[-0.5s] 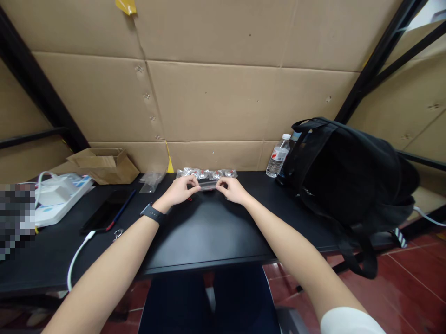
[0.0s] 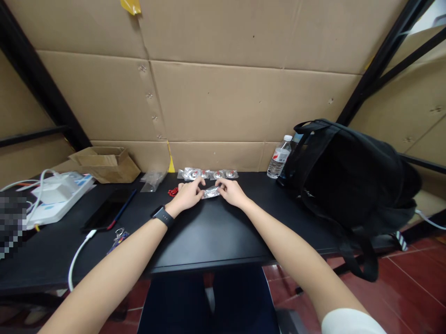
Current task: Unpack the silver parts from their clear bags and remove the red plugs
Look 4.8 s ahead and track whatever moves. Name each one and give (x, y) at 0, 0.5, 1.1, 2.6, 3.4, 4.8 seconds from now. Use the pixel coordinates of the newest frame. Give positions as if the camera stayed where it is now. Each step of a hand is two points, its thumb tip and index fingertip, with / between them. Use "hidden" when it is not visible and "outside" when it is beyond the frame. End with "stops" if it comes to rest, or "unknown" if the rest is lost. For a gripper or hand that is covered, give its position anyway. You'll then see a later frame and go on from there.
silver part in clear bag: (211, 192) (209, 191) (210, 186) (209, 187) (210, 180) (208, 173)
left hand: (203, 191)/(205, 185) (206, 198)/(207, 193) (206, 188)/(204, 191) (206, 190)/(203, 192) (201, 184)/(201, 188) (210, 196)/(211, 197)
right hand: (219, 190)/(215, 186) (215, 193)/(212, 193) (216, 187)/(217, 180) (216, 186)/(222, 181) (215, 185)/(219, 186) (232, 201)/(228, 192)

